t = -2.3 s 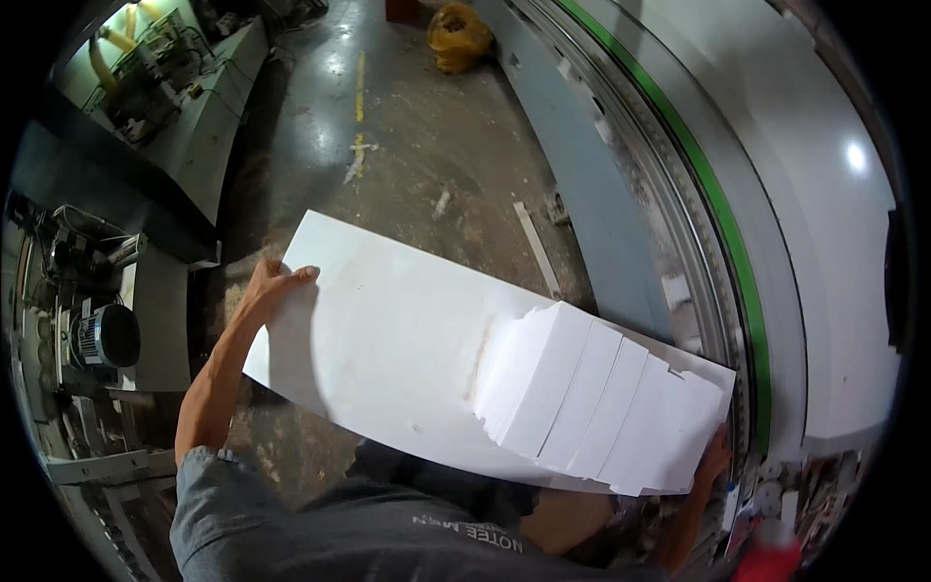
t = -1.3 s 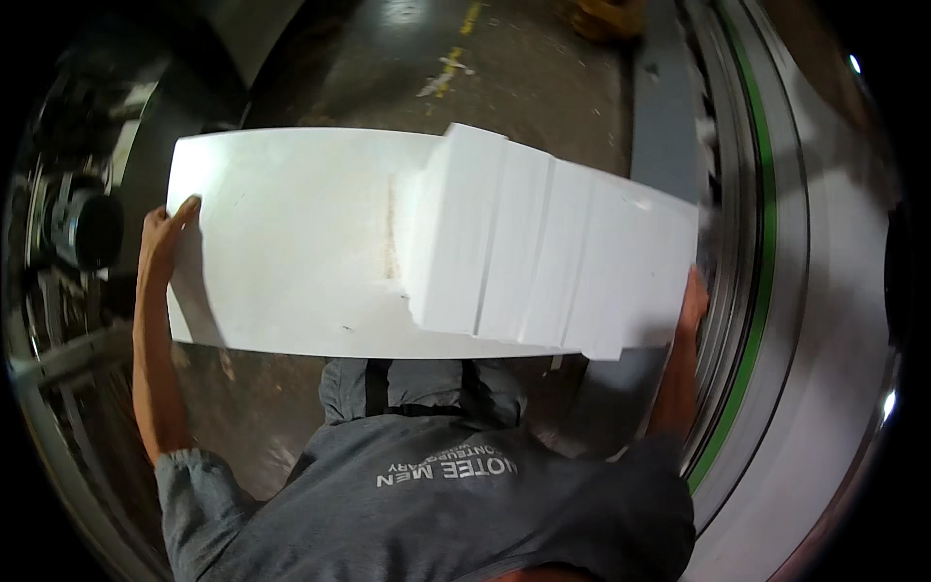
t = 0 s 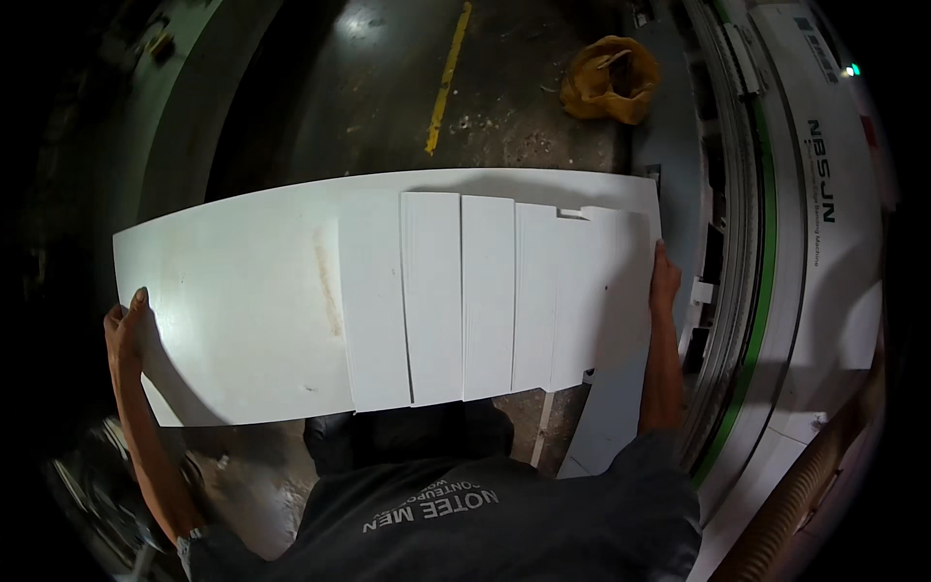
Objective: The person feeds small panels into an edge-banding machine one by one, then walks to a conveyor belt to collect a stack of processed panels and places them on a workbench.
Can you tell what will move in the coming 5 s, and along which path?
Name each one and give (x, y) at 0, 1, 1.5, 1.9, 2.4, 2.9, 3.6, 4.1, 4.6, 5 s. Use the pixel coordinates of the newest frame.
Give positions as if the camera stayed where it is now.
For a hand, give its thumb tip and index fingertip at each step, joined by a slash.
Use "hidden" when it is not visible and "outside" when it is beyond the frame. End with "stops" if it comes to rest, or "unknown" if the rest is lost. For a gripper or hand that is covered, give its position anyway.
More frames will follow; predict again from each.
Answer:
large white board: (381, 298) (444, 62) outside outside outside outside outside stops
large stack of white panels: (473, 295) (509, 1) outside outside outside outside outside stops
left hand: (142, 292)/(136, 316) (187, 60)/(175, 85) outside outside outside outside outside outside outside outside
right hand: (659, 242)/(649, 267) (645, 48)/(649, 76) outside/(627, 5) outside outside outside outside outside outside outside

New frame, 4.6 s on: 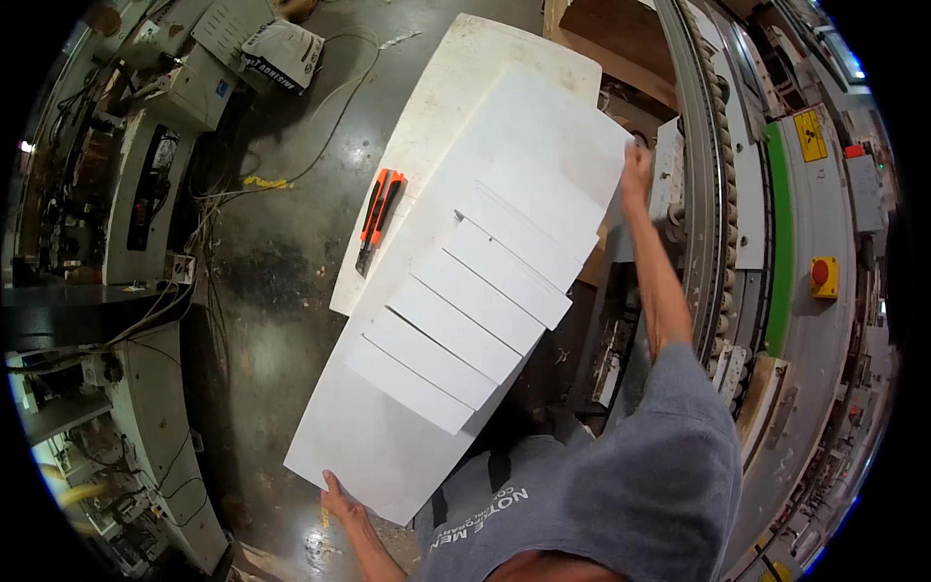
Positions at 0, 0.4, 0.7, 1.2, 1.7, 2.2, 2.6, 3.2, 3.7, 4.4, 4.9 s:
large white board: (463, 291) (475, 286) (478, 263) (478, 223) (481, 233) (552, 123) stops
large stack of white panels: (458, 313) (472, 283) (500, 228) (504, 170) (512, 152) (552, 148) stops
left hand: (325, 470)/(325, 466) (339, 459)/(342, 456) (365, 441)/(367, 433) (404, 408)/(404, 407) (430, 409)/(433, 414) (233, 377)/(239, 375) (217, 321)/(218, 323) (219, 181)/(221, 185) outside (570, 69)/(575, 87) (597, 108)/(584, 124)
right hand: (628, 146)/(631, 147) (595, 220)/(575, 211) (601, 182)/(589, 170) (602, 142)/(597, 135) (598, 194)/(579, 186) (397, 386)/(394, 360) (212, 335)/(213, 320) (253, 139)/(263, 129) (415, 68)/(428, 77) (526, 94)/(524, 117) (522, 105)/(514, 118)

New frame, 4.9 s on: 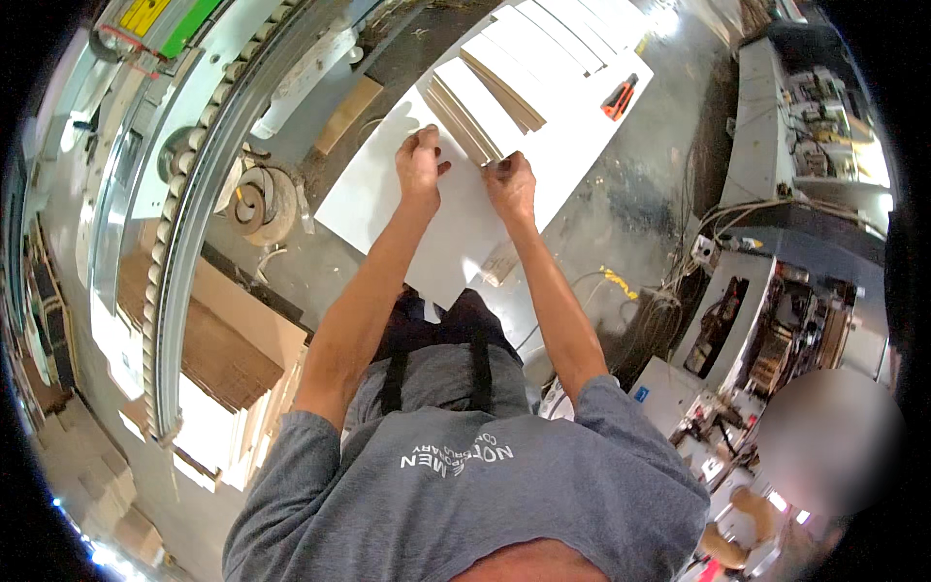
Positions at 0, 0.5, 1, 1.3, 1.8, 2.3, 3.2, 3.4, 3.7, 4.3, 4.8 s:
small stack of white panels: (465, 113) (445, 124) (431, 162) (421, 172) (425, 190) stops
small white panel: hidden (446, 115) (438, 156) (429, 164) (433, 159) (244, 168) (113, 170) (111, 175) (115, 175) (137, 116) (148, 93)
left hand: (435, 129)/(436, 133) (409, 132)/(426, 137) (390, 152)/(407, 169) (391, 151)/(389, 157) (430, 196)/(408, 146) (239, 213)/(221, 183) (116, 185)/(109, 179) (109, 209)/(99, 208) (112, 210)/(107, 214) (130, 153)/(128, 157) (151, 107)/(149, 113)
right hand: (490, 171)/(499, 160) (449, 192)/(459, 165) (414, 232)/(435, 204) (405, 243)/(426, 214) (448, 253)/(464, 227) (444, 291)/(450, 268) (120, 199)/(128, 179) (118, 198)/(126, 188) (116, 204)/(124, 199) (136, 140)/(145, 139) (143, 115)/(156, 93)

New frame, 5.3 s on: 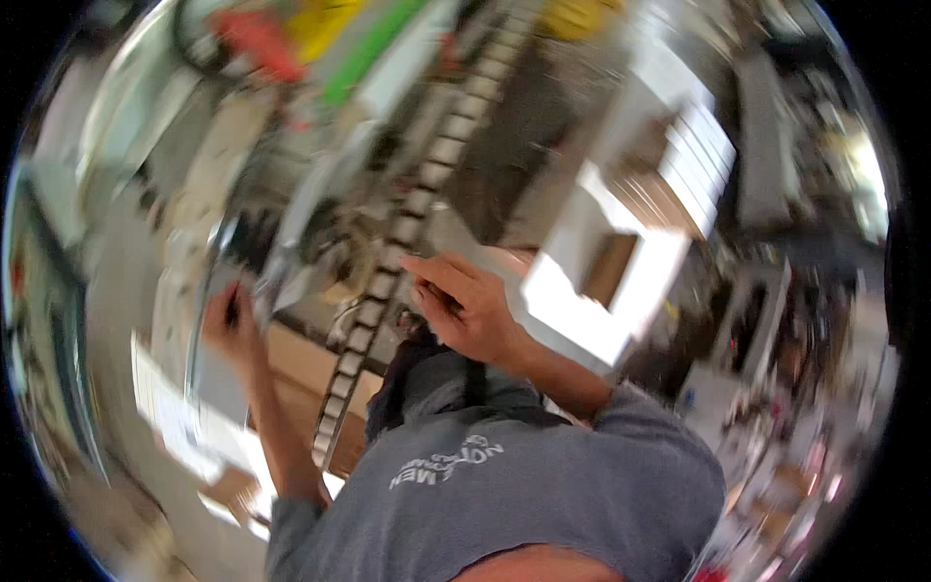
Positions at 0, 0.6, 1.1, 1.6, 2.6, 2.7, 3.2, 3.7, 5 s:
small stack of white panels: (618, 272) (618, 272) (618, 272) (618, 272) (618, 272) (618, 272) (618, 272) (618, 272) (590, 260)
small white panel: hidden (630, 280) (461, 272) (244, 259) (234, 232) (236, 227) (264, 167) (279, 137) hidden
left hand: (248, 283)/(243, 279) (410, 332)/(410, 325) (441, 336)/(422, 286) (254, 294)/(224, 273) (230, 281)/(219, 283) (231, 276)/(222, 277) (256, 216)/(247, 219) (285, 154)/(279, 156) (631, 253)/(598, 250)
right hand: (426, 289)/(414, 257) (621, 276)/(645, 281) (438, 287)/(459, 267) (267, 289)/(272, 254) (241, 253)/(258, 249) (244, 245)/(261, 240) (273, 183)/(281, 179) (279, 199)/(274, 160) (619, 276)/(588, 262)

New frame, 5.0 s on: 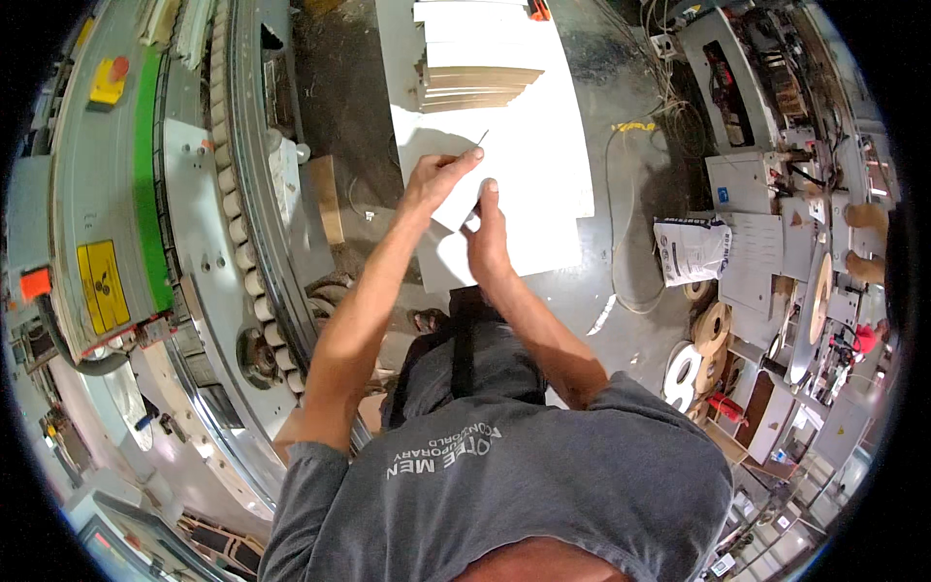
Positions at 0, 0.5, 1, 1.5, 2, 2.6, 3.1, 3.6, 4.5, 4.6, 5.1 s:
small stack of white panels: (460, 192) (429, 183) stops
small white panel: (460, 183) (440, 167) (433, 160) (225, 416) (216, 414) (215, 414) (189, 359) (179, 331) hidden hidden hidden
small white panel: hidden hidden hidden hidden hidden hidden hidden hidden (462, 163) (465, 165) (265, 401)
left hand: (482, 157)/(465, 172) (460, 186)/(432, 147) (466, 191)/(441, 162) (246, 425)/(229, 429) (239, 431)/(224, 437) (241, 439)/(240, 442) (214, 388)/(213, 392) (191, 336)/(193, 341) (301, 373)/(296, 368) (308, 370)/(298, 364) (284, 408)/(249, 407)
right hand: (495, 185)/(471, 187) (510, 206)/(495, 207) (533, 241)/(530, 224) (342, 388)/(317, 370) (242, 425)/(228, 404) (233, 424)/(239, 417) (204, 371)/(211, 363) (197, 378)/(181, 355) (492, 175)/(460, 147) (490, 171)/(459, 149) (285, 375)/(245, 382)

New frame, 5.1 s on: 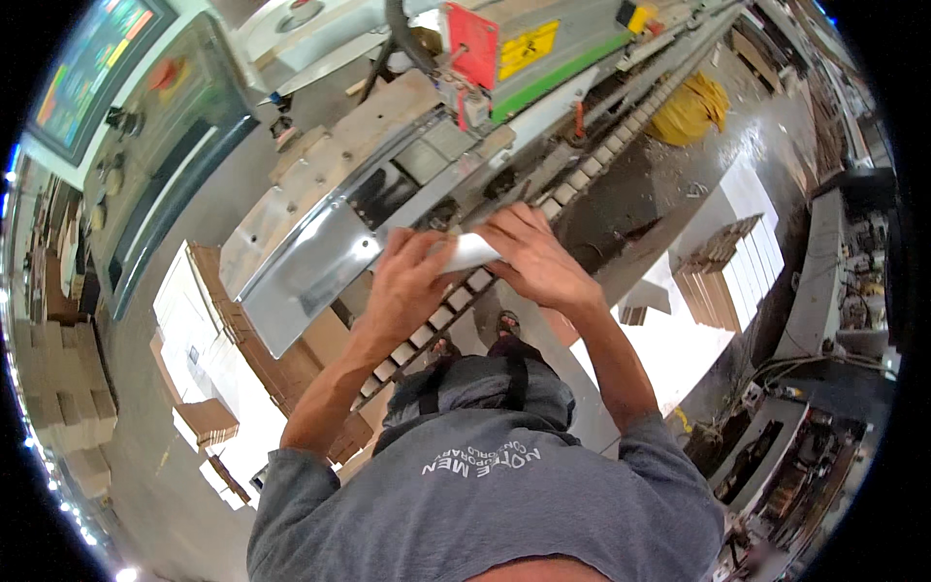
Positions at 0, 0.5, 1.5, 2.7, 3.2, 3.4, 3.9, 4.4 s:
small white panel: (463, 253) (364, 182) (387, 162) hidden hidden hidden hidden hidden
small white panel: hidden hidden hidden hidden (650, 309) (556, 287) (360, 195) (359, 187)
left hand: (453, 274)/(458, 239) (350, 216)/(339, 197) (361, 200)/(354, 200) (385, 206)/(383, 206) (480, 251)/(481, 231) (513, 306)/(532, 264) (345, 234)/(328, 214) (331, 230)/(320, 223)
right hand: (500, 267)/(481, 228) (364, 218)/(371, 197) (381, 182)/(391, 187) (614, 317)/(629, 272) (644, 331)/(650, 303) (580, 310)/(574, 272) (370, 237)/(376, 202) (352, 220)/(360, 212)

